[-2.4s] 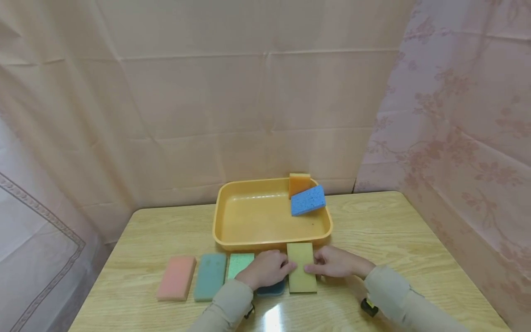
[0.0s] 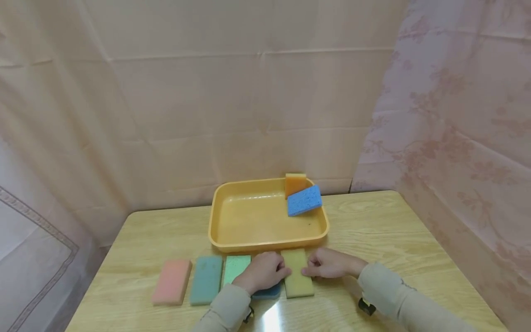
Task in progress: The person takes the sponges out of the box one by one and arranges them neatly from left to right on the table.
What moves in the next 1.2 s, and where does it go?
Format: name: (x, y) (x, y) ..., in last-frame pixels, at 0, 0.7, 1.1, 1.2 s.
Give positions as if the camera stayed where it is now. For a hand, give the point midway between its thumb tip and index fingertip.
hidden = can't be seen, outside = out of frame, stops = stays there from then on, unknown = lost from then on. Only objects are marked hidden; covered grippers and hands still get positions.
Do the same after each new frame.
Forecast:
left hand: (286, 273) (291, 272) (313, 249) (314, 235)
right hand: (311, 273) (312, 236) (305, 204) (304, 196)

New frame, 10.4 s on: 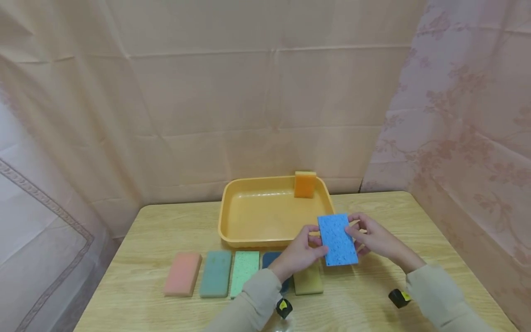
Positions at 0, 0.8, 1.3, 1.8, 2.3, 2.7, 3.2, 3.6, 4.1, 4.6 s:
bright blue sponge: (338, 240) (343, 255) (342, 261) (341, 267) stops
left hand: (326, 237) (334, 253) (333, 259) (331, 263) stops
right hand: (345, 224) (353, 240) (352, 247) (350, 251) (346, 254) (345, 251) (344, 251) (344, 252) (345, 251) (348, 248)

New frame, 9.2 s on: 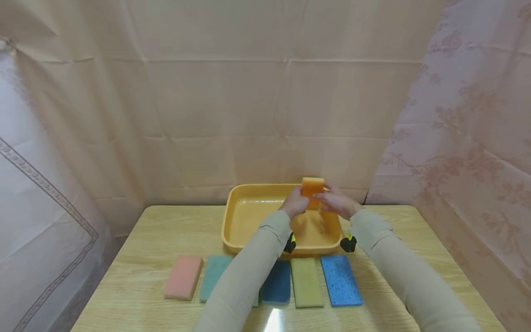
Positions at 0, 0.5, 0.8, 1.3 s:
orange sponge: (313, 191) (316, 186) (319, 183) (323, 180)
left hand: (309, 194) (309, 188) (313, 185) (316, 180)
right hand: (316, 189) (321, 183) (325, 179) (332, 175)

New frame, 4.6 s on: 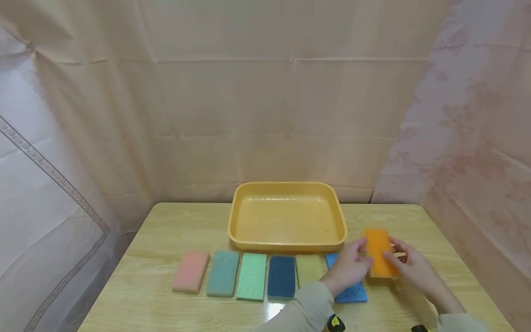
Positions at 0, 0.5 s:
orange sponge: (380, 254) (379, 265)
left hand: (372, 249) (370, 263)
right hand: (386, 245) (383, 255)

